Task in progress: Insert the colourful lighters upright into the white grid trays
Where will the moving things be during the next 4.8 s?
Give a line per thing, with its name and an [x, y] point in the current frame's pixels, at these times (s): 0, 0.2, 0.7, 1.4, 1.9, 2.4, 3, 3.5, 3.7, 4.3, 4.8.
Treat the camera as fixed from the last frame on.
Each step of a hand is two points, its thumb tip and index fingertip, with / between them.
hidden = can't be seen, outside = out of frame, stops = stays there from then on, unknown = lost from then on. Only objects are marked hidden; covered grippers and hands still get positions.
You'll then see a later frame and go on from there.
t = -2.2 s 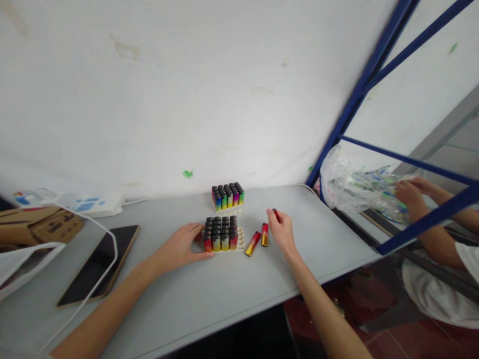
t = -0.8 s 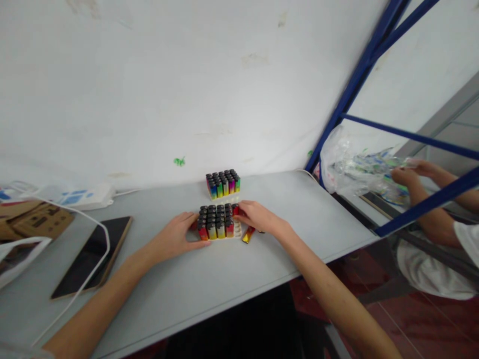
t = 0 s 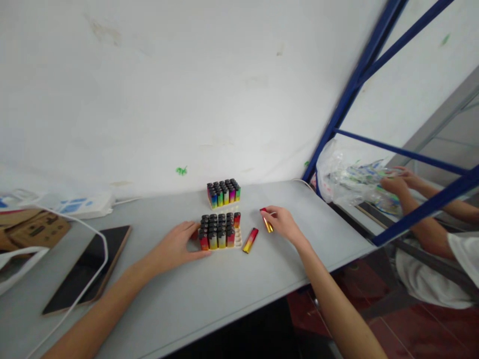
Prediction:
red and gold lighter: [267, 221] [261, 204] [260, 208] [243, 222] [242, 221] [237, 220] stops
red and gold lighter: [250, 240] [250, 240] [250, 240] [250, 240] [250, 240] [250, 240] [258, 219] [262, 206] [262, 207] [258, 210] [243, 225]
right hand: [261, 213]/[261, 217] [257, 198]/[256, 203] [251, 204]/[258, 215] [242, 217]/[251, 226] [239, 223]/[245, 228] [244, 222]/[249, 220] [251, 214]/[253, 211] [257, 205]/[255, 211] [255, 204]/[262, 216] [252, 208]/[254, 218] [242, 225]/[245, 231]

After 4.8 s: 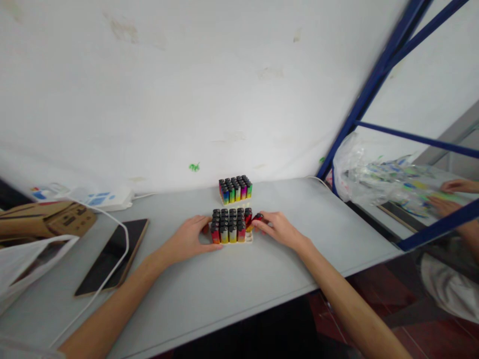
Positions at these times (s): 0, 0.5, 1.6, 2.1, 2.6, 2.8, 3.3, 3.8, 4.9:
white grid tray: [233, 239] [231, 238] [242, 216] [231, 232] [232, 233] [232, 233] [232, 233] [232, 233] [203, 210]
white grid tray: [237, 201] [237, 201] [236, 196] [230, 209] hidden hidden hidden [250, 207] [258, 229]
bunch of rainbow metallic lighters: [236, 189] [236, 189] [236, 183] [229, 196] [229, 195] [229, 195] [229, 195] [246, 196] [258, 215]
bunch of red, silver and gold lighters: [229, 226] [229, 225] [240, 203] [230, 220] [230, 220] [230, 220] [230, 220] [230, 220] [200, 197]
right hand: [253, 222]/[256, 228] [249, 225]/[257, 231] [251, 172]/[238, 176] unknown

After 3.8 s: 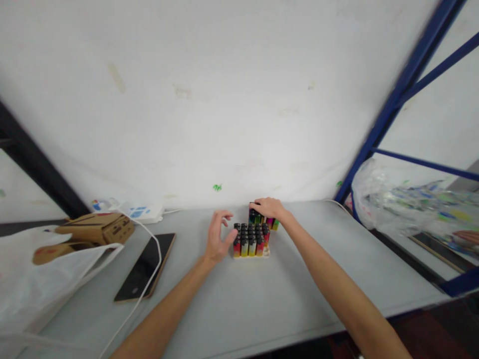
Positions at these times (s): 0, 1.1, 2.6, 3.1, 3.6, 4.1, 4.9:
white grid tray: [251, 254] [226, 227] stops
white grid tray: [268, 228] [279, 252] [260, 237] stops
bunch of rainbow metallic lighters: [264, 216] [278, 237] [272, 234] [271, 236] [273, 235] [277, 232] [281, 235]
bunch of red, silver and gold lighters: [251, 240] [225, 215] stops
left hand: [238, 231]/[235, 219] [229, 221]/[231, 204] [273, 251]/[260, 216] [275, 251]/[260, 216] [274, 250]/[265, 219] stops
right hand: [250, 205]/[254, 209] [260, 229]/[265, 214] [269, 214]/[271, 218] [265, 215]/[264, 216] [276, 213]/[276, 222] [289, 215]/[292, 221] [274, 217]/[267, 211]

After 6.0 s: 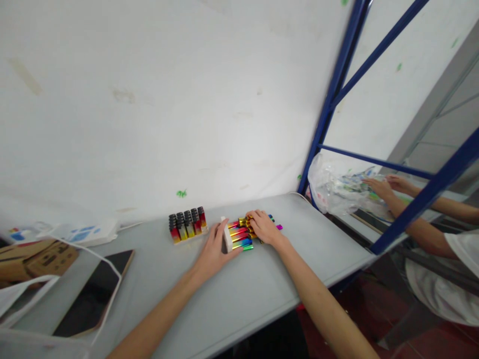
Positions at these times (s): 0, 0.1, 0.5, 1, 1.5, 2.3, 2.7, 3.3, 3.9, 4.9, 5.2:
white grid tray: [227, 235] [226, 235] [229, 236] [225, 236] [227, 236] [218, 238] [215, 240] [214, 231] [225, 211] [217, 215] [217, 215]
bunch of rainbow metallic lighters: [251, 231] [253, 231] [263, 230] [255, 232] [264, 229] [265, 231] [265, 230] [270, 229] [270, 227] [266, 229] [266, 229]
left hand: [239, 247]/[229, 219] [239, 246]/[229, 219] [239, 246]/[229, 219] [234, 253]/[228, 222] [236, 251]/[228, 220] [225, 257]/[221, 224] [221, 258]/[217, 227] [221, 240]/[211, 227] [230, 212]/[220, 206] [189, 233]/[174, 208] [190, 239]/[178, 215]
right hand: [251, 219]/[246, 219] [253, 219]/[249, 220] [235, 226]/[229, 221] [242, 227]/[237, 225] [231, 234]/[226, 231] [227, 242]/[223, 238] [222, 250]/[221, 243] [230, 240]/[228, 234] [230, 243]/[227, 236] [235, 231]/[233, 226] [238, 226]/[235, 225]

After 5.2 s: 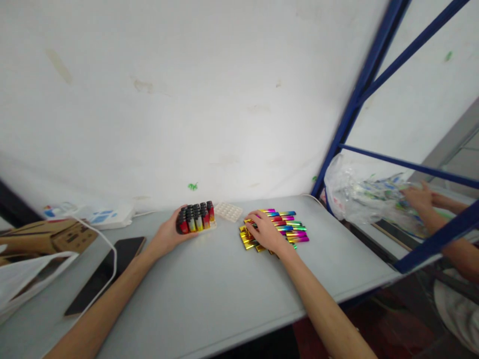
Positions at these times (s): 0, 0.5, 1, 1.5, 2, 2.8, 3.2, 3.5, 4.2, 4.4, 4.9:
white grid tray: [198, 229] [211, 249] [220, 230] [245, 221] [262, 222] [260, 224] [260, 225] [260, 224] [259, 223] [258, 223] [251, 221]
bunch of rainbow metallic lighters: [275, 229] [286, 233] [286, 233] [286, 233] [286, 233] [286, 233] [286, 233] hidden hidden hidden hidden
bunch of red, silver and gold lighters: [196, 217] [213, 234] [232, 226] [259, 219] [276, 222] [274, 223] [275, 227] [276, 230] [276, 231] [276, 231] [271, 228]
left hand: [198, 232]/[188, 207] [210, 251]/[210, 212] [230, 238]/[222, 209] [255, 218]/[244, 209] [271, 213]/[259, 215] [269, 211]/[259, 209] [265, 208]/[257, 211] [267, 209]/[258, 211] [267, 208]/[257, 211] [265, 207]/[256, 211] [259, 207]/[249, 210]
right hand: [247, 224]/[244, 222] [219, 233]/[220, 209] [225, 221]/[227, 210] [254, 196]/[250, 199] [270, 197]/[266, 210] [271, 202]/[268, 211] [275, 205]/[271, 211] stops

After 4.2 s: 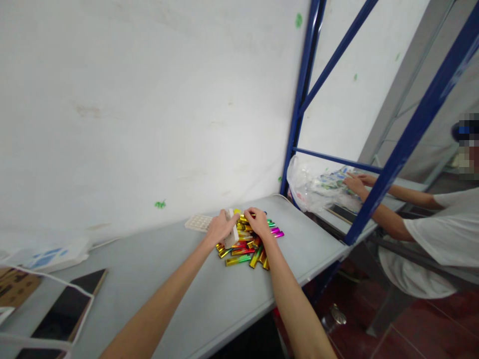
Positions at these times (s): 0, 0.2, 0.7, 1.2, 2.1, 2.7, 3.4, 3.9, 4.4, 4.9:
white grid tray: [231, 229] [230, 229] [223, 229] [218, 228] [161, 233] [156, 236] stops
white grid tray: [198, 222] [198, 222] [198, 222] [198, 222] [198, 222] [198, 225] [188, 249] [186, 254] [195, 256] [194, 256]
bunch of red, silver and gold lighters: [246, 233] [247, 233] [243, 231] [243, 234] [223, 242] stops
magenta and gold lighter: hidden hidden hidden hidden [223, 221] [223, 221] [223, 221] [222, 221] [210, 205] [203, 227]
left hand: [238, 214]/[229, 219] [236, 214]/[229, 219] [230, 214]/[222, 219] [227, 213]/[218, 216] [160, 234]/[151, 234] [199, 240]/[202, 232] [186, 264]/[181, 249] [183, 272]/[181, 257] [191, 273]/[191, 253] [192, 275]/[188, 257]
right hand: [245, 211]/[244, 217] [245, 212]/[244, 216] [246, 212]/[245, 217] [246, 212]/[245, 217] [244, 217]/[244, 219] [244, 217]/[244, 218] [234, 214]/[230, 213] [227, 222]/[224, 223] [213, 201]/[215, 203] [195, 223]/[202, 234]

